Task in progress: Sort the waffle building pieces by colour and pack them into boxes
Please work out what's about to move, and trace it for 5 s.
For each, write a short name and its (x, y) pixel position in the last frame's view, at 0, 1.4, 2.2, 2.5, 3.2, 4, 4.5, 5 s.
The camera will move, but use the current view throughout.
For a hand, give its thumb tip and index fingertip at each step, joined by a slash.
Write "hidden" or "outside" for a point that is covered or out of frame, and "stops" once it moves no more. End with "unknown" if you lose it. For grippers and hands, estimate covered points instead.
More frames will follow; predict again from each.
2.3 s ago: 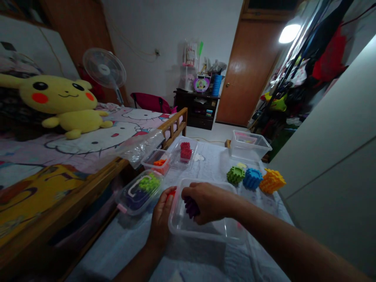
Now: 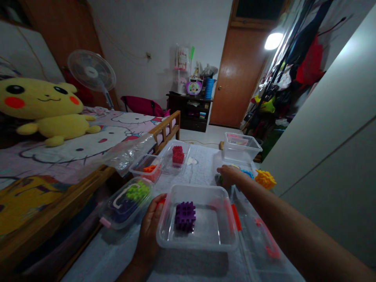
right hand: (226, 185)/(219, 175) (231, 188)/(220, 169) (223, 187)/(218, 171) (219, 177)/(218, 175) (223, 188)/(216, 170) (219, 185)/(217, 176) (218, 192)/(218, 177) (218, 195)/(217, 181)

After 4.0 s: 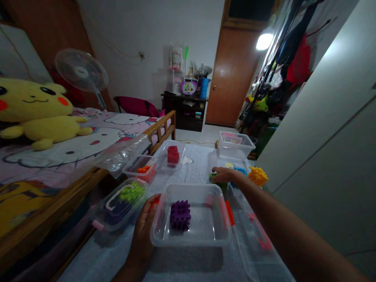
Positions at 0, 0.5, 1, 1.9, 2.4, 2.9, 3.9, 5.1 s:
green waffle block cube: (219, 180) (214, 180) (213, 182) (201, 215) (198, 222) (205, 226) (206, 228) (201, 225)
right hand: (214, 182)/(212, 175) (213, 190)/(213, 175) (213, 192)/(212, 179) (205, 231)/(194, 203) (208, 240)/(195, 209) (206, 217)/(200, 210) (197, 211)/(192, 207) (201, 230)/(190, 221)

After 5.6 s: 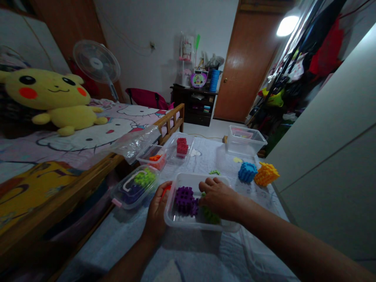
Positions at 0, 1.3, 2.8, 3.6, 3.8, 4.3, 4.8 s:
flat green waffle piece: (214, 172) (214, 172) (214, 175) (216, 192) (208, 204) (211, 205) (211, 205)
flat green waffle piece: hidden (230, 194) (208, 218) stops
left hand: (169, 189)/(173, 184) (167, 194)/(164, 184) (166, 192)/(166, 184) stops
right hand: (203, 205)/(202, 206) (234, 200)/(227, 190) (217, 180)/(209, 172) (214, 203)/(211, 188) (209, 215)/(209, 201) (232, 193)/(229, 179) (272, 235)/(276, 218)

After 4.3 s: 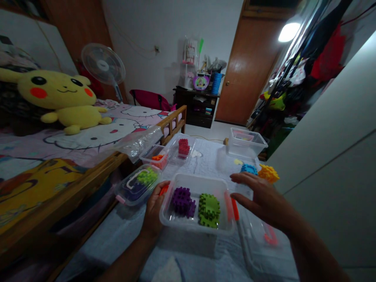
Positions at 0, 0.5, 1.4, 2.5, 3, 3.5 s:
clear box with orange latches: (196, 205) (196, 205) (196, 205) (196, 205) (196, 205) (210, 210)
clear lid with orange handle: (264, 233) (264, 233) (269, 219) (208, 201) (208, 203) (208, 204)
left hand: (168, 190)/(169, 183) (164, 189)/(171, 184) (166, 188)/(172, 183) (171, 195)/(178, 183) (179, 192)/(175, 184) (180, 198)/(176, 183)
right hand: (232, 193)/(229, 179) (271, 237)/(276, 220) (287, 216)/(285, 218) (193, 236)/(191, 215) (249, 197)/(252, 189) (238, 205)/(239, 192)

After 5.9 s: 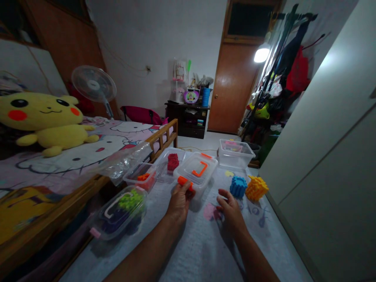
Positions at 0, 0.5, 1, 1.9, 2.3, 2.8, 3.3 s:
clear box with pink label: (236, 153) (236, 153) (236, 153) (236, 153) (237, 150) (243, 141) (225, 202)
left hand: (190, 181)/(188, 182) (198, 174)/(193, 175) unknown
right hand: (218, 195)/(219, 191) (214, 203)/(212, 198) (217, 204)/(211, 197) (237, 160)/(233, 152) (241, 157)/(237, 158) (250, 159)/(245, 155) (305, 224)/(297, 211)

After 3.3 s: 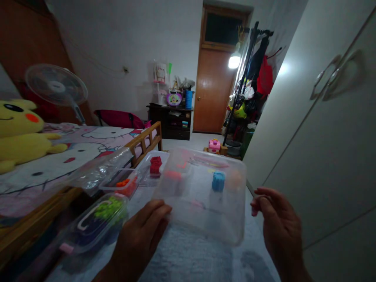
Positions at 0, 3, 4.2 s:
clear box with pink label: (203, 193) (189, 213) (189, 213)
blue waffle block cube: (218, 182) (189, 198) (168, 228)
right hand: (260, 199)/(256, 191) (193, 212)/(184, 193) (176, 236)/(172, 227)

